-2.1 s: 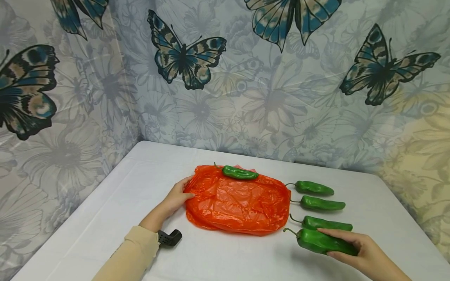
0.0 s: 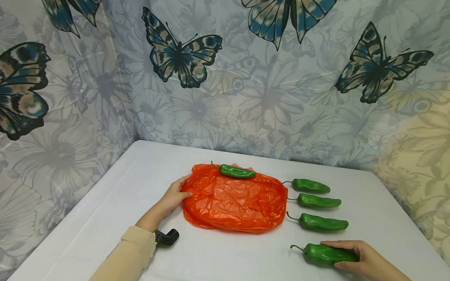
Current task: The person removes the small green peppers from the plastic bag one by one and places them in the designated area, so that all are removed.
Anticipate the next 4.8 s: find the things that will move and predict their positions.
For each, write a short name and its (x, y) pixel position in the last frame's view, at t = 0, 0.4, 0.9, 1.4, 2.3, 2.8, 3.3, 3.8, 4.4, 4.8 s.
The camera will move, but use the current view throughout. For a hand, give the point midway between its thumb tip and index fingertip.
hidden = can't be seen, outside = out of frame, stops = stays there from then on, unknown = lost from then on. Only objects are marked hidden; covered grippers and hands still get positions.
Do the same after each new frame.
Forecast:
right hand: (335, 255) (335, 253) (334, 252) (337, 251) (344, 245) (337, 235) (323, 221) (302, 211) (283, 199) (270, 183)

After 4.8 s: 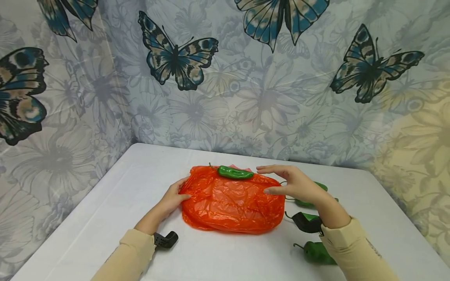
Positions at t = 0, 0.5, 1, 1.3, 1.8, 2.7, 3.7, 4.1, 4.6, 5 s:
green pepper: (235, 173) (235, 173) (235, 173) (235, 173) (235, 173) (233, 173) (234, 174) (234, 171) (235, 169) (242, 165)
right hand: (267, 183) (255, 169) (248, 164) (246, 164) (242, 168) (241, 171) (241, 173) (242, 170) (244, 168) (251, 165)

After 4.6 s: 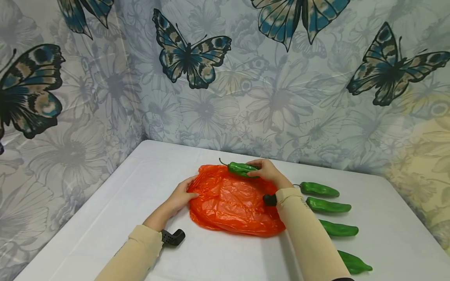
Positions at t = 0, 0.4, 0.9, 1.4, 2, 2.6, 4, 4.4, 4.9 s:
green pepper: (244, 170) (252, 166) (254, 168) (259, 173) (269, 187) (282, 211) (338, 272) (346, 280) outside
right hand: (253, 169) (261, 166) (264, 168) (267, 173) (277, 187) (292, 211) (347, 267) (360, 274) (371, 280)

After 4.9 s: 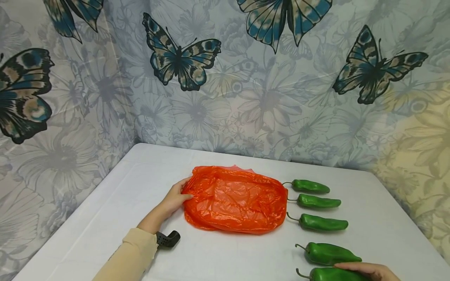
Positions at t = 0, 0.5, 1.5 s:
right hand: (359, 269) (360, 272) (352, 278)

